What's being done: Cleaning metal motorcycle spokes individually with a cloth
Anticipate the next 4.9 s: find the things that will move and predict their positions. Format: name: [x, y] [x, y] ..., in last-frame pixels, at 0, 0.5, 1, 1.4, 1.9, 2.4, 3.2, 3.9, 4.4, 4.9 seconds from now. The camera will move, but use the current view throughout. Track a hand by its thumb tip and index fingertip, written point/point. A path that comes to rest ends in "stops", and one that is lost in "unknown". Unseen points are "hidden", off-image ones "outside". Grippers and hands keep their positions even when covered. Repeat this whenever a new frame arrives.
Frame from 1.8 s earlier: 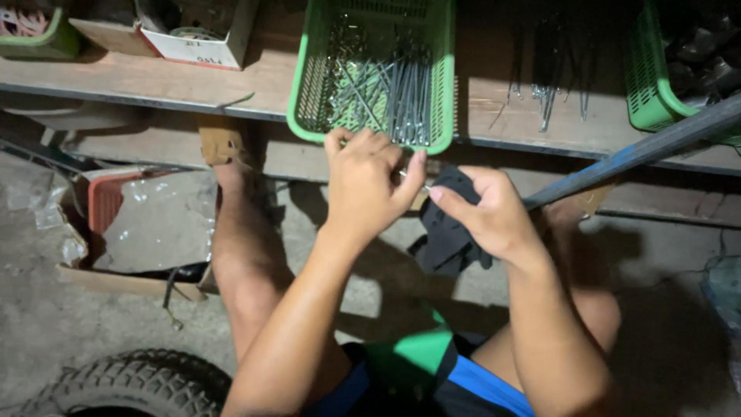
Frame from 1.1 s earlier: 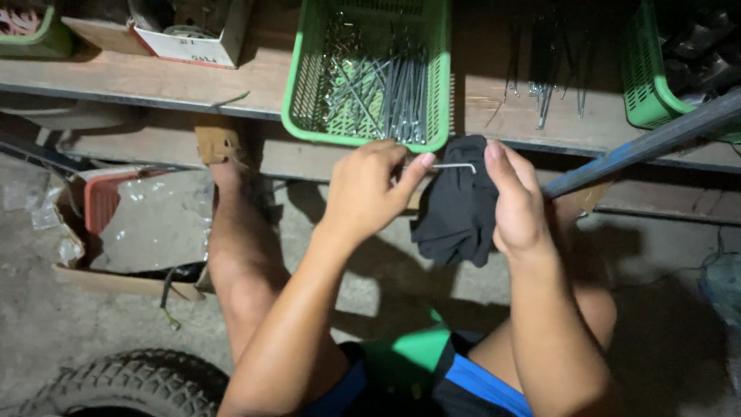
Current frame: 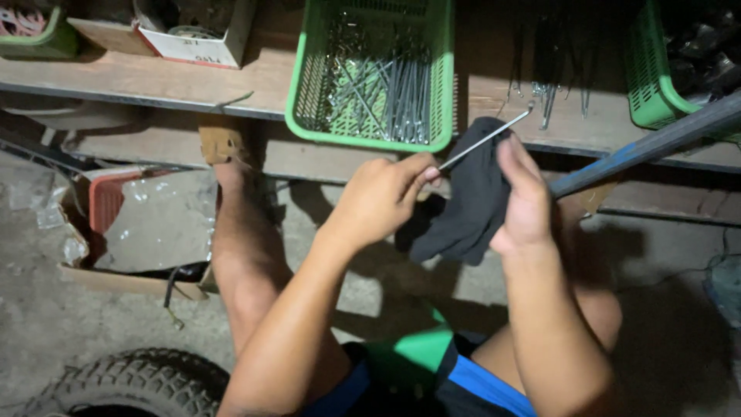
black cloth: [469, 199] [473, 201] [469, 200] [470, 199] [440, 216] [443, 208] [434, 228] [398, 198] [409, 182] [413, 186]
silver metal spoke: [472, 147] [473, 162] [456, 156] [458, 160] [458, 159] [469, 158] [450, 173] [483, 148] [447, 110] hidden
left hand: [428, 176]/[434, 172] [430, 184]/[428, 187] [421, 189]/[403, 188] [422, 190]/[405, 187] [424, 187]/[420, 184] [431, 177]/[428, 178] [471, 213]/[466, 142] [407, 141]/[398, 133] [412, 144]/[410, 139] [412, 133]/[415, 126]
right hand: [503, 150]/[494, 129] [529, 138]/[515, 141] [495, 144]/[492, 134] [508, 151]/[498, 129] [443, 171]/[445, 151] [473, 148]/[452, 144] [478, 159]/[475, 164] [538, 140]/[502, 138] [446, 153]/[444, 122] [433, 154]/[430, 134]

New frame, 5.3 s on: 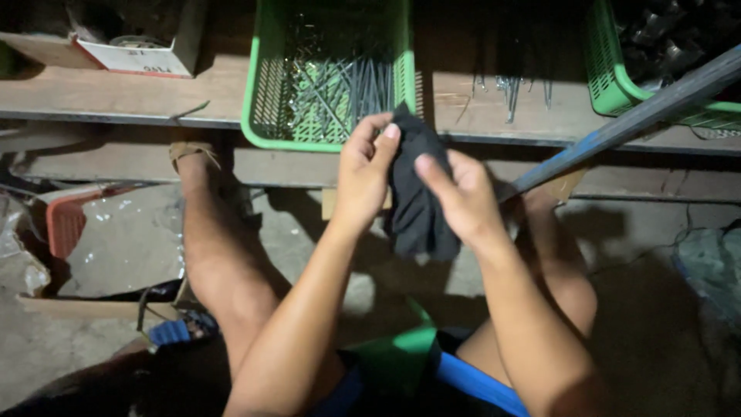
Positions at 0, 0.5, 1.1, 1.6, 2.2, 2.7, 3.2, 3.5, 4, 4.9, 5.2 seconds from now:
black cloth: [419, 191] [485, 168] [491, 219] [491, 221] [490, 209] [497, 174] [449, 206] [459, 187] [442, 201] [445, 200] [433, 207]
silver metal spoke: hidden hidden [516, 109] [518, 115] [521, 102] [488, 162] [473, 147] [461, 156] [439, 165] [451, 167] [456, 161]
left hand: [388, 129]/[393, 118] [466, 155]/[472, 148] [509, 155]/[503, 137] [503, 149]/[500, 142] [501, 156]/[485, 166] [451, 181]/[438, 209] [427, 180]/[427, 186] [419, 182]/[421, 182] [424, 185]/[417, 180] [425, 186]/[421, 184] [425, 182]/[426, 186]
right hand: [418, 160]/[416, 167] [481, 159]/[522, 120] [524, 165]/[520, 165] [517, 165]/[517, 163] [500, 147]/[497, 138] [556, 132]/[548, 113] [479, 142]/[482, 137] [494, 134]/[495, 134] [467, 146]/[472, 141] [481, 150]/[483, 143] [452, 152]/[458, 145]

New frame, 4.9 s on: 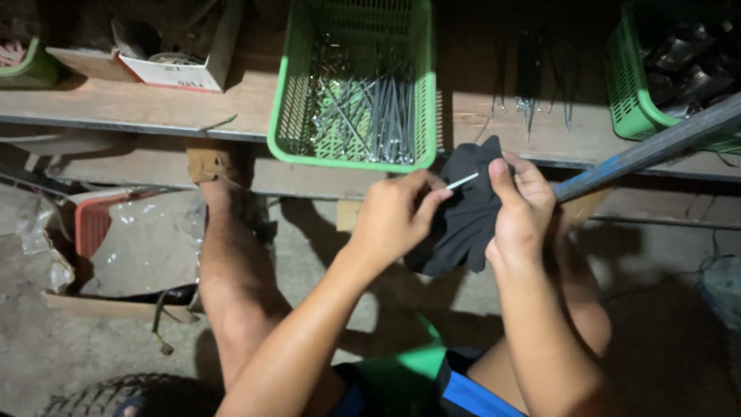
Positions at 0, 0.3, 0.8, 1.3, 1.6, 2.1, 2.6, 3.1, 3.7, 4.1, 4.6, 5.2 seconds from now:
black cloth: [461, 211] [448, 218] [453, 220] [440, 255] [433, 273] [434, 279] [458, 224] [426, 275] [461, 233] [511, 190] [467, 224] [476, 225]
silver metal spoke: [469, 178] [474, 173] [485, 175] [418, 184] [385, 150] [377, 147] [425, 166] [387, 133] [522, 158] [531, 179] [522, 169] [519, 175]
left hand: [442, 197]/[438, 195] [442, 193]/[443, 196] [441, 201]/[447, 195] [432, 172]/[436, 174] [398, 147]/[403, 153] [377, 136]/[392, 136] [400, 155]/[423, 148] [410, 148]/[420, 161] [460, 208]/[454, 230] [462, 213]/[457, 239] [464, 210]/[456, 234] [457, 216]/[452, 226]
right hand: [500, 162]/[501, 155] [471, 164]/[476, 157] [469, 174]/[472, 163] [415, 225]/[416, 220] [434, 219]/[422, 217] [416, 226]/[429, 257] [509, 168]/[497, 164] [443, 194]/[438, 185] [485, 180]/[482, 163] [578, 148]/[562, 138] [520, 163]/[513, 166] [550, 163]/[541, 161]

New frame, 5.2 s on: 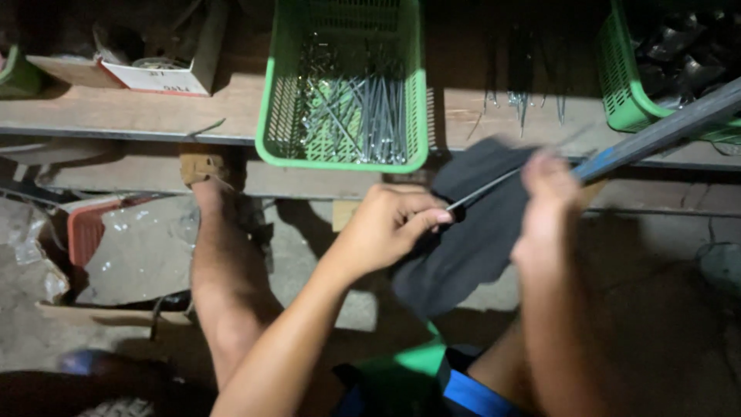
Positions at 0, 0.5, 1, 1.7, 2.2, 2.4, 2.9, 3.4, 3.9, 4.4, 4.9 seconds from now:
black cloth: [469, 226] [454, 248] [444, 242] [437, 254] [428, 235] [424, 245] [427, 214] [484, 218] [483, 241] [491, 229] [504, 211]
silver metal spoke: [509, 175] [510, 145] [502, 121] [439, 129] [414, 142] [399, 142] [392, 107] hidden hidden hidden hidden
silver metal spoke: hidden hidden hidden hidden hidden hidden hidden hidden [519, 120] [517, 129] [491, 165]
left hand: [448, 218]/[443, 227] [447, 223]/[439, 221] [440, 217]/[429, 209] [427, 207]/[413, 210] [405, 199]/[406, 197] [402, 192]/[404, 192] [409, 152]/[404, 148] [488, 171]/[481, 161] [505, 182]/[512, 162] [514, 182]/[525, 176] [459, 141]/[462, 111]
right hand: [540, 163]/[531, 161] [481, 169]/[472, 172] [443, 188]/[432, 189] [439, 190]/[431, 214] [420, 183]/[416, 193] [417, 183]/[412, 183] [430, 164]/[426, 173] [502, 161]/[511, 153] [504, 180]/[514, 151] [517, 181]/[519, 173] [553, 164]/[548, 158]

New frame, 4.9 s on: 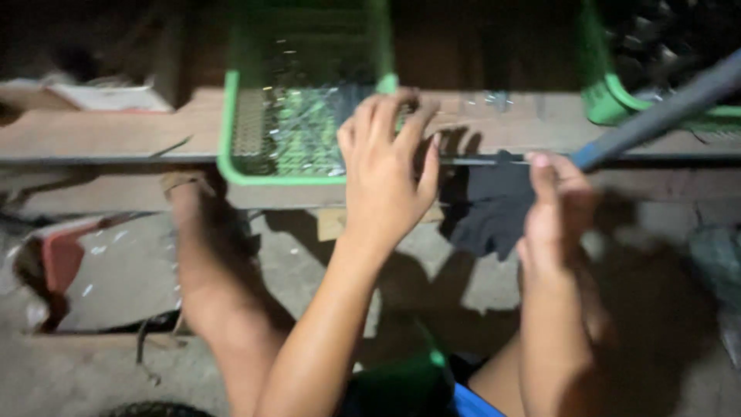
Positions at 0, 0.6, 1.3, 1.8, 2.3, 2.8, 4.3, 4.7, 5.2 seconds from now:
black cloth: [492, 208] [455, 176] [449, 174] [427, 195] [436, 231] [417, 238] [422, 228] [424, 219] [419, 190]
silver metal spoke: [477, 161] [446, 166] [419, 169] [400, 174] [399, 181] [410, 189] [422, 186] [424, 182] [418, 184]
left hand: [437, 141]/[439, 108] [373, 206]/[368, 210] [353, 198]/[351, 204] [332, 197]/[335, 196] [329, 186]/[341, 183] [385, 197]/[387, 201] [394, 199]/[386, 190] [393, 198]/[384, 182] [392, 194]/[379, 195]
right hand: [540, 157]/[535, 151] [519, 136]/[503, 109] [494, 157]/[507, 108] [470, 169]/[489, 119] [455, 170]/[450, 178] [430, 184]/[438, 195] [439, 168]/[454, 192] [450, 163]/[464, 188] [440, 173]/[440, 156]

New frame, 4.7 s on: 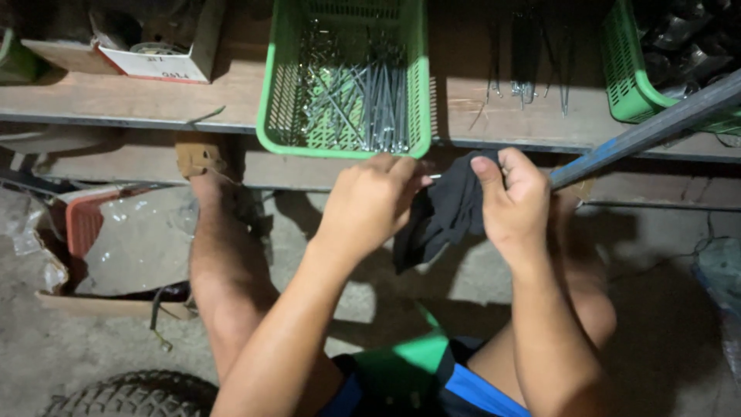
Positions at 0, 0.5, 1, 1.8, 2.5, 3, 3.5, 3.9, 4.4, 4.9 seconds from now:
black cloth: [446, 211] [444, 181] [441, 217] [436, 223] [437, 215] [446, 192] [411, 249] [446, 182] [426, 222] [493, 165]
silver metal spoke: [448, 175] [444, 175] [434, 174] [431, 175] [433, 175] [434, 177] [431, 178] [428, 179] [436, 158] [466, 123]
left hand: [418, 188]/[410, 172] [418, 184]/[405, 184] [412, 180]/[399, 179] [410, 181]/[397, 181] [412, 181]/[402, 182] [413, 182]/[402, 182] [414, 169]/[409, 176] [413, 177]/[409, 180] [408, 168]/[404, 159] [399, 168]/[404, 160]
right hand: [475, 157]/[486, 182] [466, 165]/[467, 149] [468, 163]/[472, 196] [469, 166]/[456, 146] [453, 167]/[455, 183] [445, 183]/[452, 172] [460, 166]/[451, 175] [451, 170]/[450, 175] [496, 138]/[483, 162] [555, 130]/[539, 120]

